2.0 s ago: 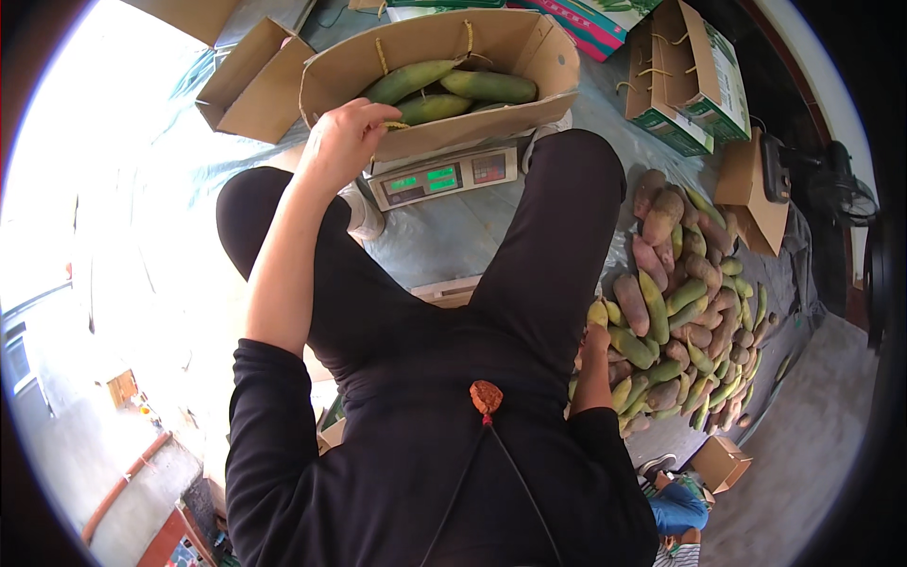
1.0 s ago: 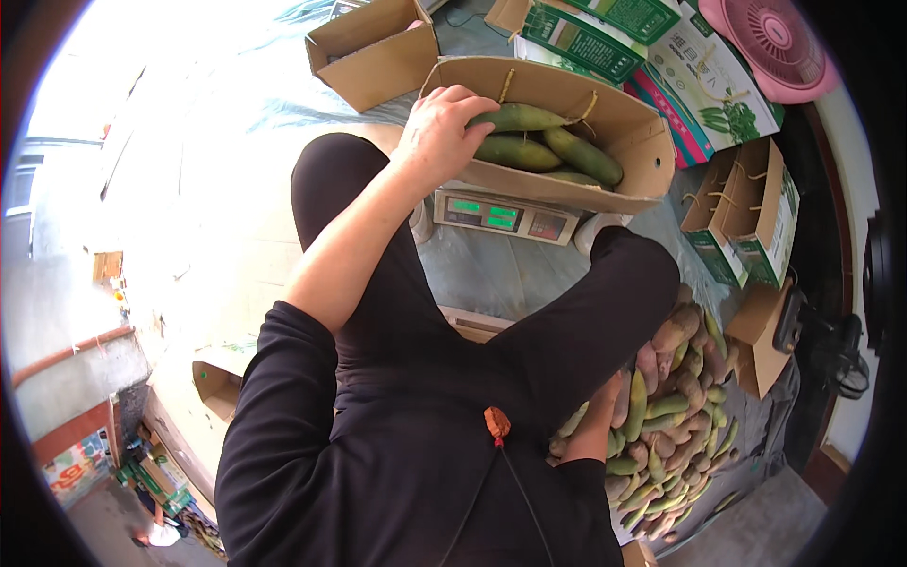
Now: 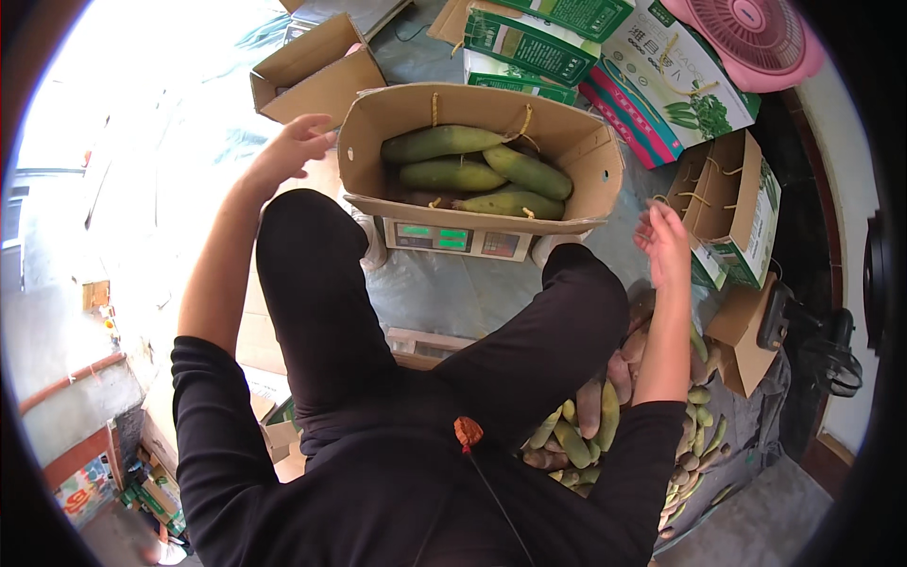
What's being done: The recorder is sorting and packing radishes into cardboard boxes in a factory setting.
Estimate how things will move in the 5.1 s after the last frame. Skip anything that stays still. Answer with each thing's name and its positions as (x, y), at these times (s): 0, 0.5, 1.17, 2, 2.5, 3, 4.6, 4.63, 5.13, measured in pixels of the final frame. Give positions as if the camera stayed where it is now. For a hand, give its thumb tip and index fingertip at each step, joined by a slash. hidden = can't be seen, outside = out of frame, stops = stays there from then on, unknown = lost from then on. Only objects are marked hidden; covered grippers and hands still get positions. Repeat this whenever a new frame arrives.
open cardboard box of green radishes: (479, 156) (484, 153) (472, 149) (229, 237) (226, 348) (221, 357) stops
left hand: (335, 135)/(329, 122) (376, 144)/(373, 137) (362, 137)/(371, 132) (190, 299)/(194, 297) (179, 355)/(181, 353) (244, 282)/(237, 272) (310, 255)/(307, 246) (308, 238)/(306, 229) (410, 1)/(408, 7)
right hand: (656, 210)/(650, 204) (617, 175)/(616, 164) (620, 149)/(615, 149) (291, 127)/(291, 125) (271, 347)/(275, 334) (233, 211)/(234, 201) (650, 262)/(653, 252) (642, 274)/(644, 264) (597, 314)/(598, 304)

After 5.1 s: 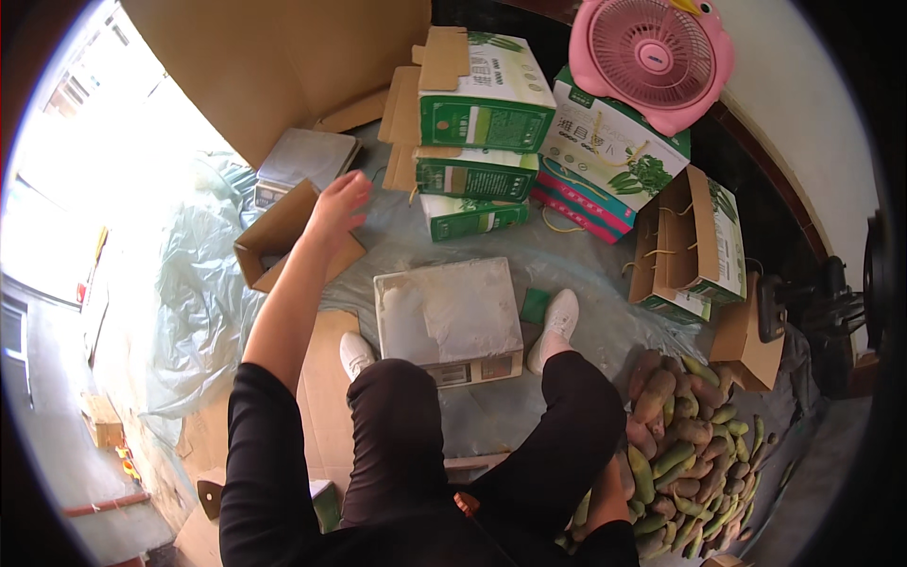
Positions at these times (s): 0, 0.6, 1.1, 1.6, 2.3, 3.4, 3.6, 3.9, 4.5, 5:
green and white carton with open flaps: (482, 88) (485, 97) (467, 155) (445, 196) (446, 272) (439, 281) (442, 278) (439, 279) (447, 283) (450, 287)
green radish with yellowish end: hidden hidden hidden hidden (583, 492) (583, 492) (583, 485) (582, 488) (579, 493) (616, 482)
left hand: (362, 177)/(361, 176) (445, 111)/(424, 110) (415, 168)/(431, 174) (435, 270)/(438, 259) (388, 357)/(391, 350) (424, 358)/(426, 320) (422, 361)/(428, 323) (418, 366)/(425, 332) (425, 361)/(430, 346) (422, 369)/(432, 359)
right hand: (600, 394)/(598, 384) (593, 408)/(592, 399) (576, 424)/(575, 414) (571, 461)/(571, 450) (551, 483)/(546, 486) (574, 513)/(577, 509) (582, 488)/(587, 484) (584, 464)/(591, 457) (592, 473)/(588, 477) (647, 477)/(638, 479)

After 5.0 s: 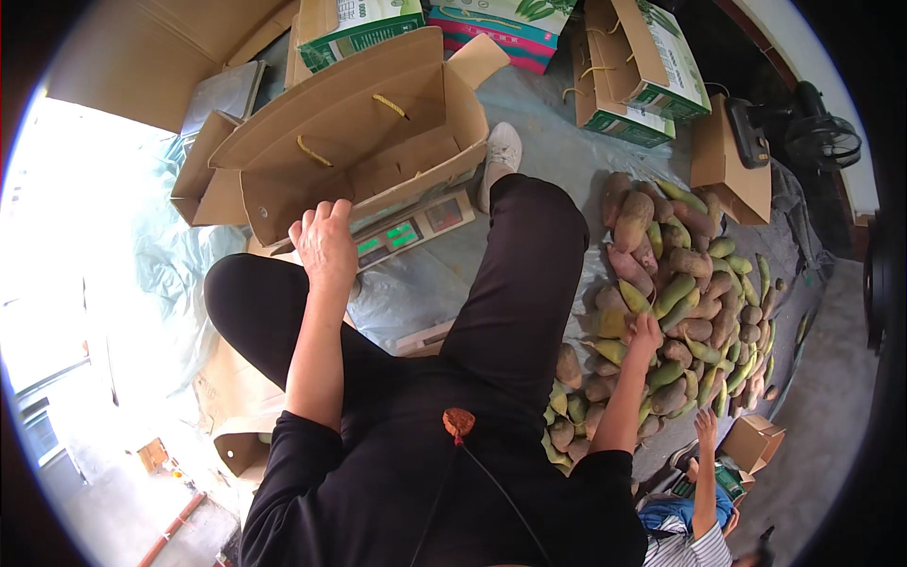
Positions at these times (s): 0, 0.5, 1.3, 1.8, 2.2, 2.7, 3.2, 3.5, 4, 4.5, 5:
green and white carton with open flaps: (354, 142) (346, 151) (363, 145) (367, 152) (378, 151) (367, 143) (352, 145) (345, 153) (338, 157) (360, 148) (379, 152)
green radish with yellowish end: (611, 322) (547, 96) hidden hidden hidden hidden (389, 193) stops
green radish: (625, 358) (625, 358) (625, 358) (625, 358) (625, 358) (625, 358) (634, 351) (648, 306) (492, 106) (334, 183) (382, 164)
left hand: (338, 225)/(345, 211) (337, 231)/(346, 216) (336, 226)/(338, 204) (343, 218)/(343, 197) (327, 221)/(325, 201) (333, 227)/(335, 208) (340, 230)/(349, 216) (345, 233)/(352, 220) (348, 234)/(355, 222) (345, 224)/(353, 210) (340, 226)/(342, 206)
right hand: (643, 311)/(635, 315) (637, 65)/(610, 74) (351, 171)/(358, 164) (627, 277)/(628, 275) (574, 347)/(577, 346) (582, 342)/(582, 341) (649, 341)/(640, 341) (698, 318)/(687, 317) (578, 61)/(543, 72) (331, 145)/(334, 144) (630, 185)/(629, 177)

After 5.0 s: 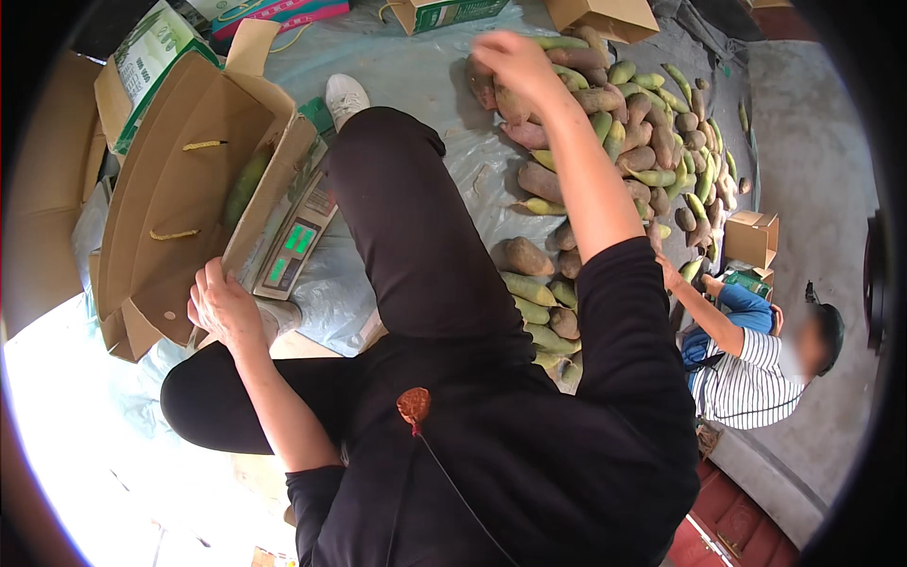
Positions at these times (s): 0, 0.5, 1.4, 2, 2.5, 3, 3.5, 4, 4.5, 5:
green and white carton with open flaps: (213, 191) (199, 201) (204, 206) (208, 202) (208, 205) (206, 210) (201, 204) stops
long green radish: (547, 160) (563, 168) (565, 171) (538, 96) (261, 85) (249, 183) stops
left hand: (230, 277)/(219, 259) (223, 283)/(212, 267) (231, 282)/(229, 267) (239, 280)/(236, 266) (241, 279)/(238, 264) (230, 278)/(229, 264) (416, 300)/(384, 229) (381, 256)/(320, 202) (338, 320)/(328, 297) (294, 331)/(275, 305)
right hand: (478, 56)/(474, 50) (568, 169)/(567, 157) (576, 185)/(575, 159) (536, 111)/(549, 78) (259, 120)/(223, 70) (291, 88)/(276, 52) (492, 185)/(491, 176) (472, 253)/(472, 243) (513, 222)/(512, 205) (532, 217)/(534, 218)

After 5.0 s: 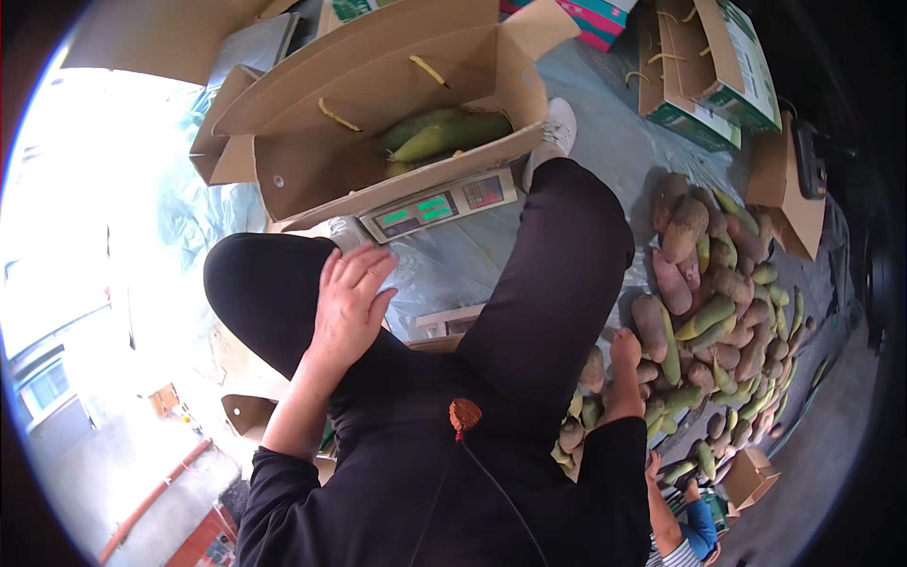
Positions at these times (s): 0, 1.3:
left hand: (390, 292)/(392, 260) (363, 261)/(330, 205)
right hand: (618, 335)/(618, 337) (357, 79)/(352, 70)

